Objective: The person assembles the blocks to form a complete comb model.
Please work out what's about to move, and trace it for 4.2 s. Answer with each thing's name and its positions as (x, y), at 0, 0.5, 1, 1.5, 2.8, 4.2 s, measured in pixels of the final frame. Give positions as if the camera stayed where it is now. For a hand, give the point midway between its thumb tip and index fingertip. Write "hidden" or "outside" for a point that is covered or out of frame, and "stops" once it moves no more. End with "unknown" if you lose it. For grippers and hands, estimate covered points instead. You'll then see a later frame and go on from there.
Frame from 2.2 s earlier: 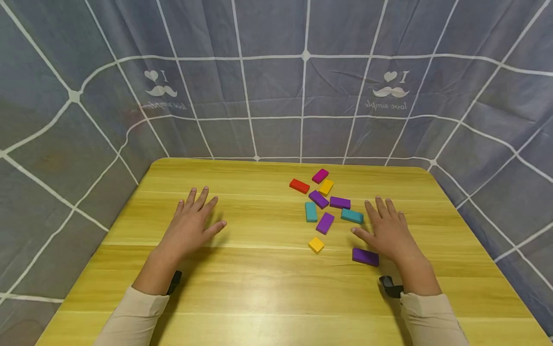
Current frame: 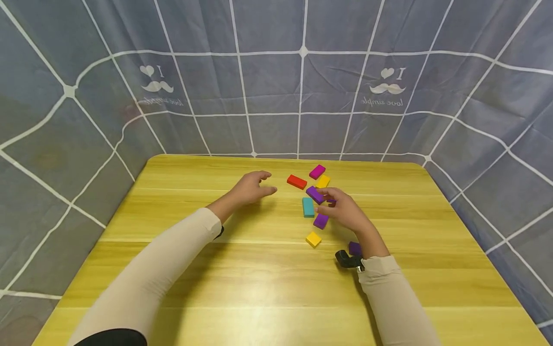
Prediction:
red rectangular block: (296, 182) (296, 182) (296, 182) (298, 182) (291, 184) (286, 188)
teal rectangular block: (308, 207) (308, 207) (308, 207) (309, 207) (308, 208) (290, 208)
left hand: (271, 181) (281, 176) (288, 178) (295, 178) (288, 184) (281, 184)
right hand: (313, 200) (308, 200) (307, 203) (306, 206) (305, 207) (288, 208)

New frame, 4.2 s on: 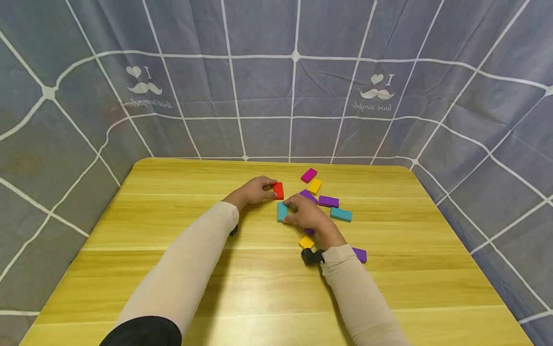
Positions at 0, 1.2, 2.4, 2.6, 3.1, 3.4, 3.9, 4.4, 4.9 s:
left hand: (273, 188) (273, 188) (273, 192) (274, 195) (277, 201) stops
right hand: (280, 212) (278, 206) (277, 207) (278, 206) (290, 204) (303, 207) (316, 215) (315, 224) (313, 226)

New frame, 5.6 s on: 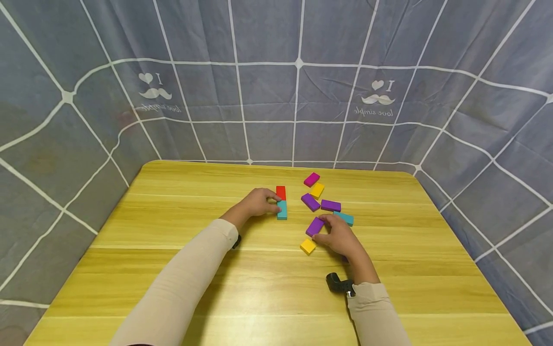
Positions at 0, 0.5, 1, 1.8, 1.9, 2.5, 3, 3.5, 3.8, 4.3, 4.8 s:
purple rectangular block: (314, 227) (313, 225) (304, 223) (285, 227) (284, 228) (281, 230) (282, 228) stops
right hand: (314, 227) (312, 226) (305, 224) (284, 229) (283, 230) (280, 231) (281, 229) stops

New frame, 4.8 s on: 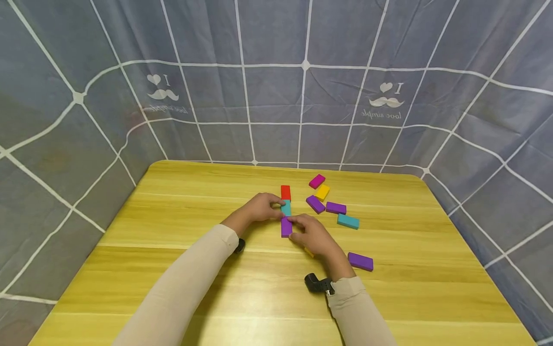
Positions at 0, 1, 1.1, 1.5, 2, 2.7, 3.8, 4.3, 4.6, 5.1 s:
small yellow square block: (309, 252) (309, 252) (309, 252) (309, 252) (309, 252) (309, 252) (309, 252) (311, 249) (309, 247) (299, 242)
right hand: (286, 227) (287, 227) (287, 227) (287, 226) (287, 226) (288, 225) (310, 248) (309, 249) (308, 248) (296, 244)

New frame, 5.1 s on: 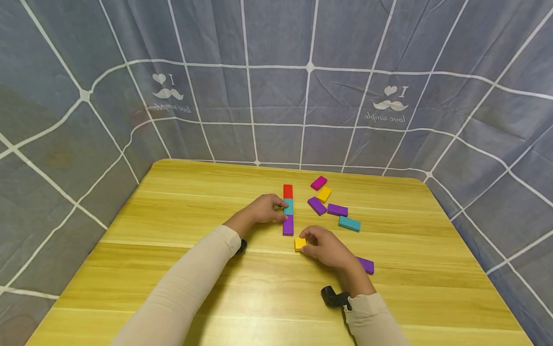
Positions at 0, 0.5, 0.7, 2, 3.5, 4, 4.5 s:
small yellow square block: (301, 244) (293, 242) (291, 240) stops
right hand: (298, 245) (291, 243) (288, 242) (287, 240) (289, 239) (318, 238) (357, 247)

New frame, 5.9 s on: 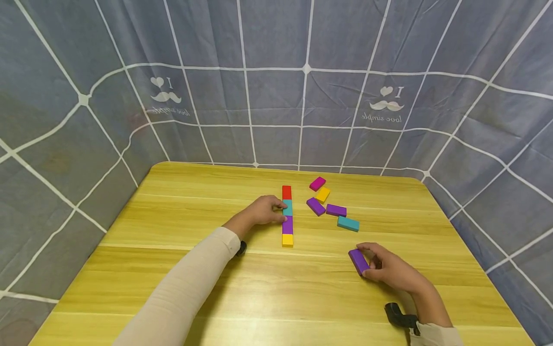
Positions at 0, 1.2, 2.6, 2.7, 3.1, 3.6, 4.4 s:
purple rectangular block: (359, 262) (355, 261) (304, 256) (300, 257) (291, 261) (289, 264) (287, 259)
right hand: (357, 260) (354, 261) (302, 257) (298, 258) (288, 263) stops

